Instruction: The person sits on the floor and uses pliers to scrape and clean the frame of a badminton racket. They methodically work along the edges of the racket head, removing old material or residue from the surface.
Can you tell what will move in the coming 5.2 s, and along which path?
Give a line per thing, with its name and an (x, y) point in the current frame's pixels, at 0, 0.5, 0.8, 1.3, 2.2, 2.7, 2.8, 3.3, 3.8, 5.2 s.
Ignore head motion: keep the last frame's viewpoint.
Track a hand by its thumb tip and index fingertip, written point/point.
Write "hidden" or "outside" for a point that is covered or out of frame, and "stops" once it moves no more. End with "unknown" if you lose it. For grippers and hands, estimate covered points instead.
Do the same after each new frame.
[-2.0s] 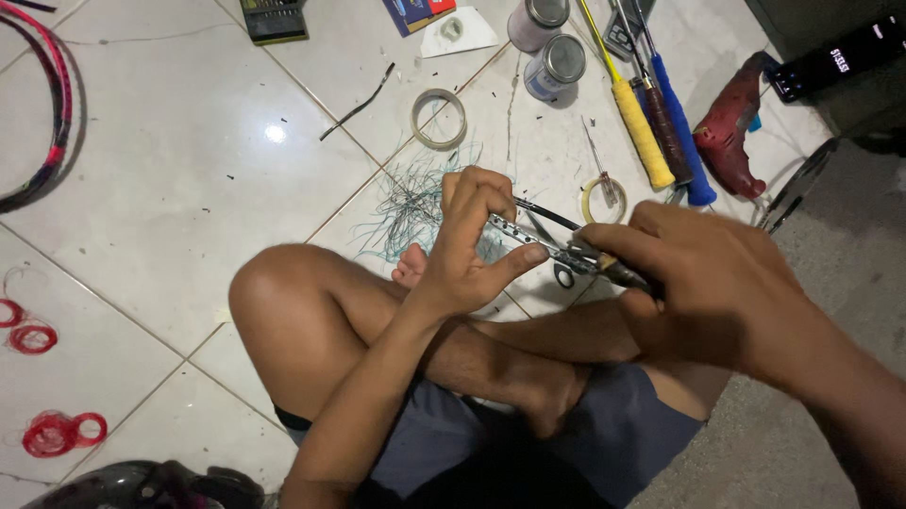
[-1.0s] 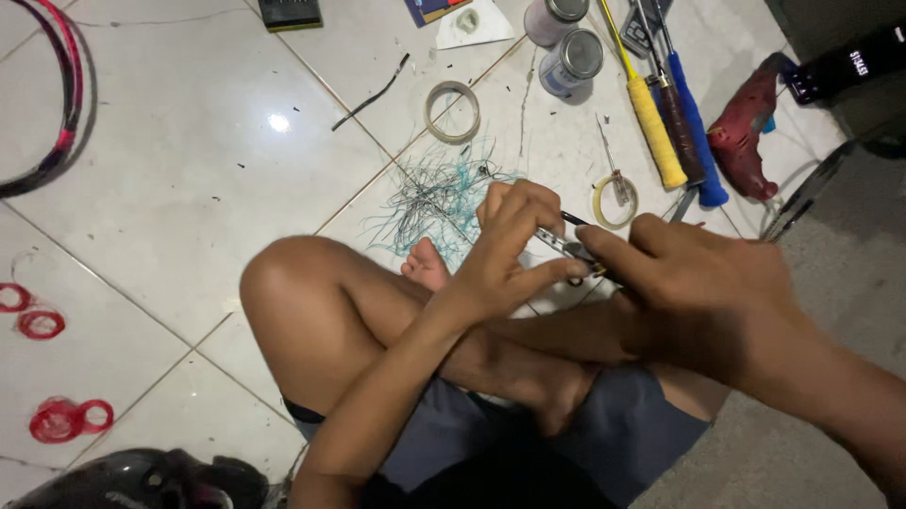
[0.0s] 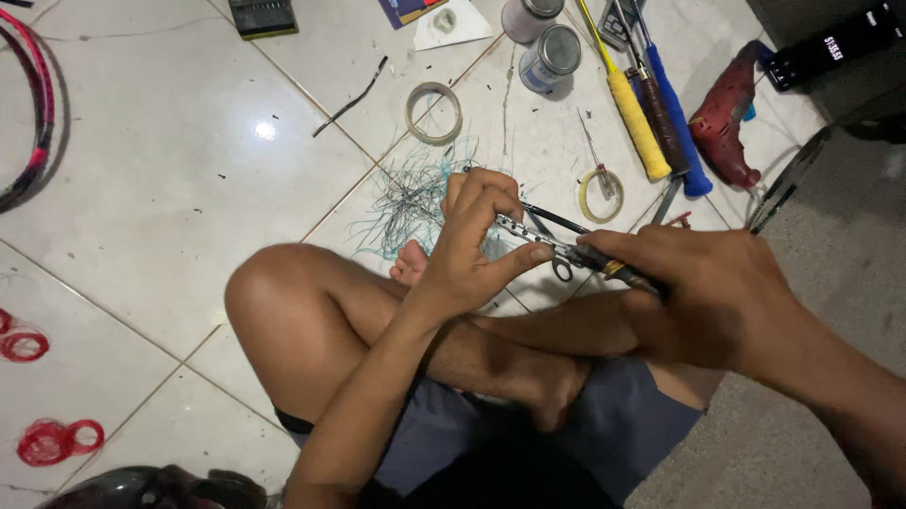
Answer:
black and white badminton racket with orange grip: (545, 242) (564, 268) (587, 282) (577, 254) (563, 264) (556, 258) (553, 241) (559, 198) (564, 197) (546, 219)
yellow and black pliers: (612, 267) (602, 268) (606, 267) (615, 231) (605, 251) (602, 246) (622, 244) (572, 234) (564, 228) (586, 221)
left hand: (552, 249)/(523, 222) (547, 264)/(521, 234) (549, 267)/(522, 237) (537, 237)/(512, 224) (536, 247)/(545, 248) (536, 251)/(544, 250) (535, 243)/(540, 234) (525, 207)/(521, 201) (527, 208)/(521, 202) (523, 225)/(529, 219)
right hand: (639, 289)/(594, 241) (631, 281)/(568, 276) (636, 282)/(611, 306) (641, 270)/(591, 218) (638, 227)/(625, 225) (631, 228)/(607, 212) (651, 261)/(632, 206) (576, 273)/(591, 213) (576, 258)/(591, 229) (603, 268)/(591, 193)

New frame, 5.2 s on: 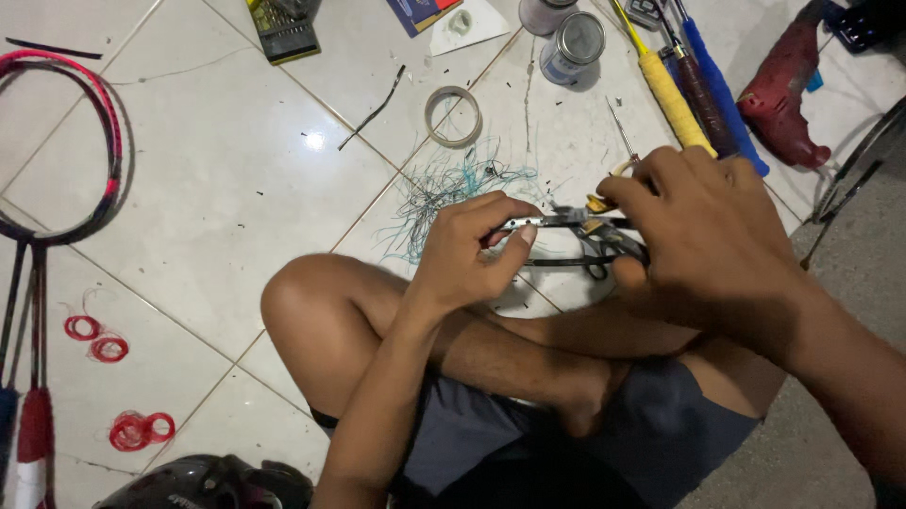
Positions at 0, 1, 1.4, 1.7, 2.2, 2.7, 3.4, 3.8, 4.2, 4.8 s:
black and white badminton racket with orange grip: (555, 222) (540, 246) (542, 249) (540, 257) (545, 231) (555, 217) (538, 225) (544, 236) (549, 231) (554, 217)
yellow and black pliers: (603, 221) (602, 251) (603, 256) (618, 262) (600, 238) (614, 223) (587, 227) (577, 250) (627, 219) (614, 222)
left hand: (530, 230)/(538, 222) (540, 257)/(515, 231) (533, 256)/(500, 235) (538, 263)/(507, 238) (534, 237)/(510, 225) (533, 226)/(515, 214) (530, 236)/(508, 222) (542, 242)/(519, 221) (533, 249)/(528, 219) (538, 230)/(542, 212)
right hand: (622, 270)/(607, 191) (656, 250)/(631, 225) (629, 239)/(621, 225) (670, 249)/(673, 268) (625, 227)/(604, 207) (644, 240)/(612, 178) (612, 218)/(579, 177) (601, 239)/(579, 209) (656, 253)/(614, 179) (662, 217)/(639, 204)

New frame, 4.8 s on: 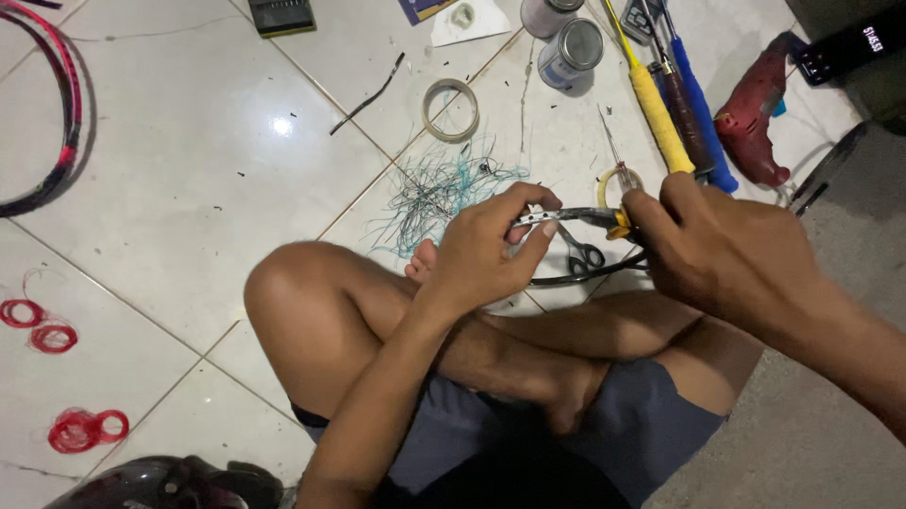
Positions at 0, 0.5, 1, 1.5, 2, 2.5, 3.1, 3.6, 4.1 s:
black and white badminton racket with orange grip: (566, 213) (561, 211) (555, 211) (563, 198) (588, 199) (606, 206) (651, 105) (492, 75) (528, 93)
yellow and black pliers: (619, 222) (602, 219) (592, 224) (577, 218) (575, 232) (570, 254) (598, 296) (605, 265) (569, 233)
left hand: (551, 225)/(554, 208) (547, 223)/(550, 207) (549, 226)/(553, 202) (563, 212)/(551, 185) (563, 210)/(552, 187) (533, 217)/(550, 191) (407, 184)/(419, 157) (502, 220)/(495, 204) (530, 217)/(518, 199)
right hand: (664, 219)/(644, 205) (654, 207)/(603, 171) (634, 225)/(578, 183) (591, 262)/(575, 175) (566, 266)/(615, 174) (560, 284)/(622, 216) (589, 325)/(597, 261) (574, 287)/(594, 232) (574, 270)/(565, 192)

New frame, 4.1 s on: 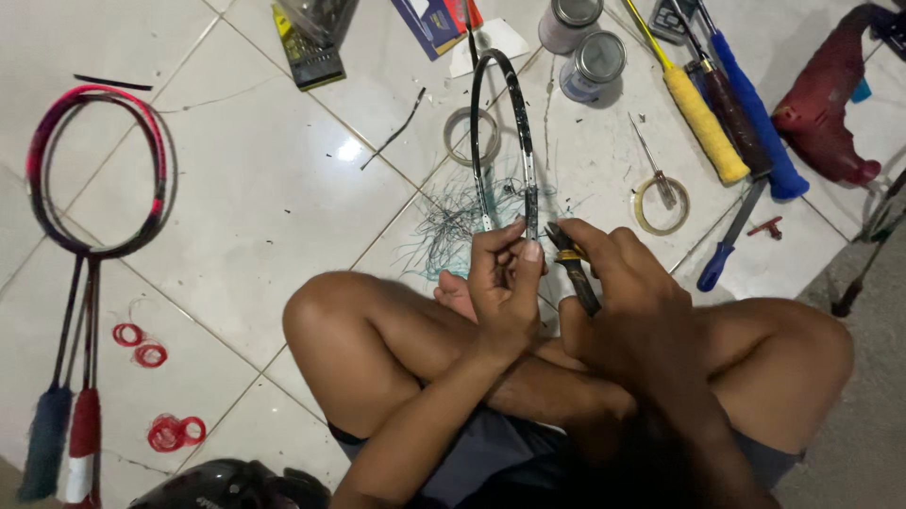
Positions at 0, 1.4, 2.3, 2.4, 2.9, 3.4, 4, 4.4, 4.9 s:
black and white badminton racket with orange grip: (521, 127) (546, 135) (539, 140) (540, 139) (519, 140) (537, 133) stops
yellow and black pliers: (571, 264) (575, 273) (584, 265) (587, 265) (625, 257) (620, 271) (621, 271) (620, 276) (604, 274)
left hand: (532, 249)/(521, 230) (554, 257)/(545, 249) (558, 257)/(546, 256) (564, 257)/(554, 254) (541, 252)/(572, 221) (545, 240)/(554, 235) (554, 239)/(572, 237) (547, 245)/(566, 245) (542, 243)/(550, 248)
right hand: (577, 302)/(564, 223) (577, 300)/(569, 235) (588, 299)/(564, 237) (594, 294)/(569, 238) (592, 284)/(601, 233) (568, 269)/(600, 237) (572, 276)/(603, 239) (570, 279)/(596, 248) (568, 274)/(587, 245)

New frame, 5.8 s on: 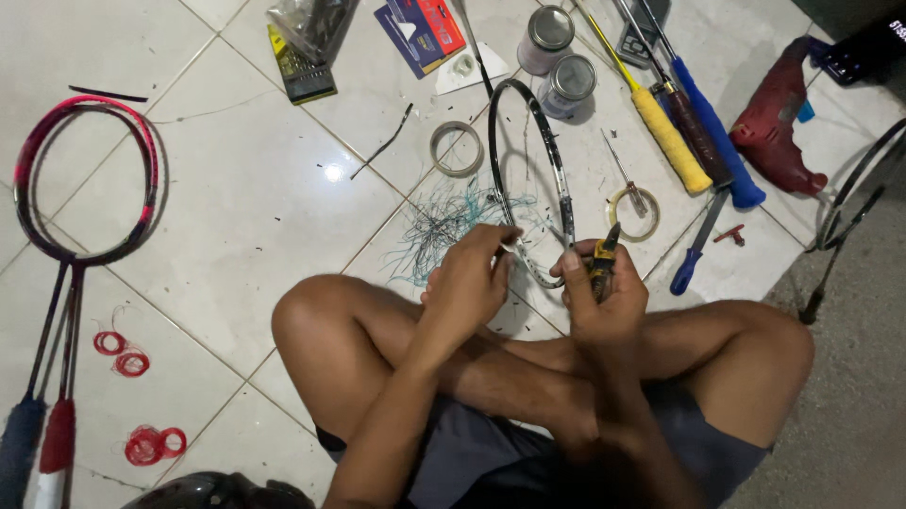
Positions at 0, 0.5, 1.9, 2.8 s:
black and white badminton racket with orange grip: (548, 141) (558, 144) (521, 135) (557, 134)
yellow and black pliers: (603, 260) (611, 259) (559, 254) (617, 259)
left hand: (513, 255)/(521, 234) (574, 280)/(582, 227) (530, 248)/(523, 280) (567, 254)/(584, 214)
right hand: (573, 253)/(575, 252) (575, 253)/(588, 246) (578, 259)/(549, 214) (606, 286)/(617, 229)

